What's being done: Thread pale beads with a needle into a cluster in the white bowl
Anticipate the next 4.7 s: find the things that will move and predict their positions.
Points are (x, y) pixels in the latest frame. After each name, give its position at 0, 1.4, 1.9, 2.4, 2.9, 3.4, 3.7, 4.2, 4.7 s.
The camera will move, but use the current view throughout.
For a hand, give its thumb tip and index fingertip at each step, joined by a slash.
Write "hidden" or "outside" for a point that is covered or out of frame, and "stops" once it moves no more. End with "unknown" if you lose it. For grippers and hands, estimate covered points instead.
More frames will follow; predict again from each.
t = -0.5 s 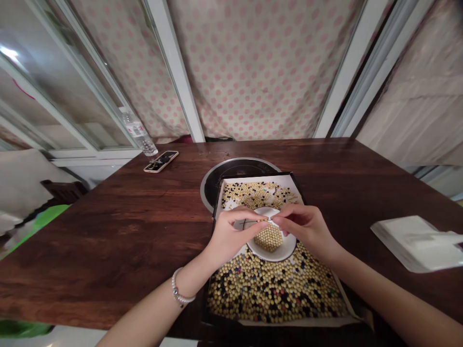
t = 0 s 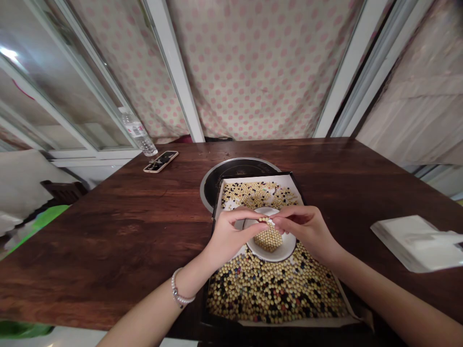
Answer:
thin metal needle: (253, 220) (255, 220) (255, 218) (263, 214) (273, 213) (279, 217) stops
left hand: (267, 227)/(268, 220) (265, 223)/(268, 220) (266, 222)/(263, 220) (262, 216)/(262, 213) (253, 209)/(260, 210) (253, 210)/(259, 210) (254, 210)/(259, 210) (252, 210)/(259, 210) (258, 215)/(265, 218)
right hand: (274, 222)/(274, 225) (274, 223)/(273, 220) (274, 225)/(275, 220) (277, 217)/(275, 213) (286, 210)/(283, 210) (289, 215)/(287, 220) (288, 216)/(288, 221) (293, 216)/(286, 223) (292, 215)/(288, 222)

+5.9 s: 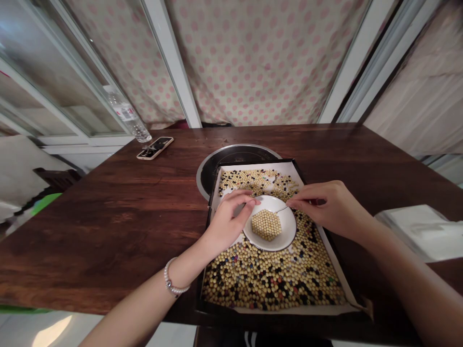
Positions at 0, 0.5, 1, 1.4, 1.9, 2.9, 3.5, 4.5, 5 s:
thin metal needle: (282, 209) (284, 210) (283, 210) (286, 212) (285, 215) (273, 211) (284, 215) (282, 220) (282, 220)
left hand: (255, 203)/(263, 205) (256, 204)/(263, 208) (256, 204)/(264, 206) (250, 197)/(262, 203) (256, 201)/(263, 208) (249, 200)/(254, 204) (222, 193)/(235, 184) (220, 189)/(233, 184) (220, 189)/(235, 185)
right hand: (295, 202)/(288, 210) (296, 201)/(292, 209) (294, 201)/(296, 211) (293, 203)/(298, 211) (286, 207)/(291, 217) (279, 209)/(274, 217) (299, 210)/(292, 209) (297, 223)/(286, 218) (296, 222)/(287, 217)

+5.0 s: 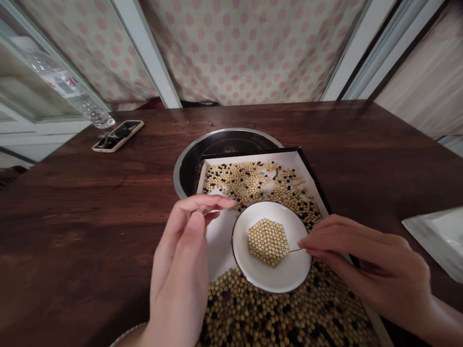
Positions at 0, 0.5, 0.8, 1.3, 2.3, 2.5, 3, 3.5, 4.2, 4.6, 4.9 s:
white bowl with pale bead cluster: (272, 247) (272, 247) (272, 247) (272, 247) (272, 247) (273, 245) (269, 245) (258, 230) hidden hidden hidden
thin metal needle: (295, 250) (294, 250) (298, 247) (293, 248) (302, 231) (299, 224) hidden hidden hidden hidden hidden
left hand: (194, 212)/(219, 205) (213, 208)/(235, 204) (213, 211)/(236, 205) (218, 211)/(238, 205) (255, 228)/(255, 204) (294, 319)/(260, 203) (279, 300)/(258, 198) (274, 276)/(224, 191) unknown
right hand: (316, 251)/(304, 248) (313, 251)/(303, 249) (319, 247)/(306, 244) (316, 249)/(301, 244) (339, 239)/(331, 228) (334, 224)/(322, 219) (360, 195)/(345, 186) (378, 185)/(361, 178) (367, 194)/(357, 185) (359, 194)/(350, 187) (364, 194)/(353, 187)

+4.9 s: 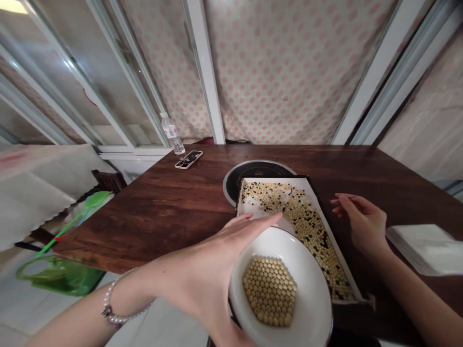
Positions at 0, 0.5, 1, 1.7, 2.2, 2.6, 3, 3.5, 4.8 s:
white bowl with pale bead cluster: (280, 291) (290, 275) (278, 224) (281, 217) (282, 212) (286, 206) stops
thin metal needle: hidden hidden hidden hidden hidden hidden (315, 194) hidden (288, 220)
left hand: outside/(290, 222) outside/(282, 216) (277, 262)/(272, 194) (278, 248)/(280, 190) (280, 242)/(276, 186) (286, 230)/(282, 185) (270, 200)/(272, 178) (272, 286)/(286, 265) (280, 240)/(283, 235)
right hand: (340, 197)/(338, 196) (339, 197)/(336, 196) (338, 196)/(334, 195) (337, 195)/(333, 195) (333, 195)/(328, 196) (336, 193)/(329, 195) (325, 198)/(318, 204) (313, 223)/(307, 233) (302, 227)/(294, 220)

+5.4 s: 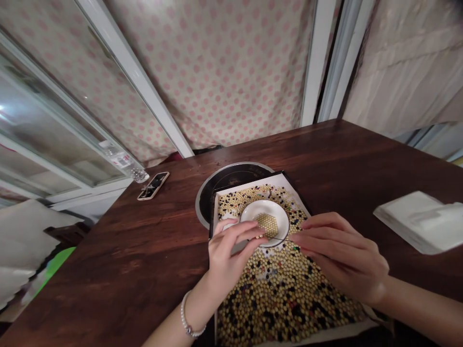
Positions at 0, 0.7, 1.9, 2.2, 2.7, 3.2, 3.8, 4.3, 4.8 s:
thin metal needle: (279, 239) (275, 241) (270, 247) (274, 244) (273, 246) (274, 246) (276, 247) (275, 248) (276, 251)
left hand: (263, 241)/(258, 226) (266, 245)/(265, 232) (274, 254)/(275, 237) (270, 248)/(271, 245) (271, 250)/(271, 247) (270, 250)/(272, 248) (261, 248)/(275, 252) (268, 251)/(273, 251) (275, 259)/(274, 250)
right hand: (303, 249)/(296, 242) (299, 249)/(290, 243) (284, 255)/(268, 253) (289, 248)/(279, 247) (285, 248)/(277, 248) (287, 248)/(279, 252) (287, 251)/(279, 255) (287, 249)/(280, 253) (292, 260)/(277, 266)

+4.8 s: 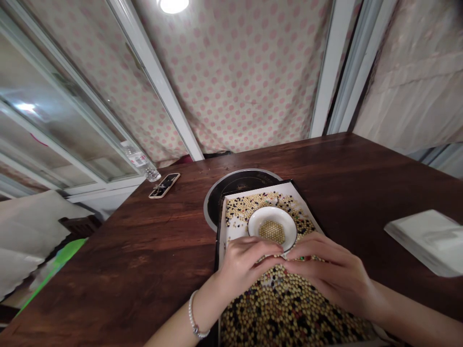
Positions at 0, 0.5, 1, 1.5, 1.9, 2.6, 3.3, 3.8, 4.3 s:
left hand: (283, 264)/(282, 255) (281, 263)/(285, 256) (279, 264)/(286, 257) (279, 259)/(286, 253) (281, 259)/(286, 251) (281, 262)/(287, 255) (282, 260)/(285, 251) (282, 260)/(286, 250) (281, 257)/(283, 243)
right hand: (301, 266)/(286, 269) (299, 270)/(286, 268) (297, 276)/(285, 274) (295, 279)/(287, 275) (294, 278)/(287, 274) (293, 271)/(286, 269) (292, 265)/(288, 265) (291, 265)/(287, 264) (291, 254)/(286, 256)

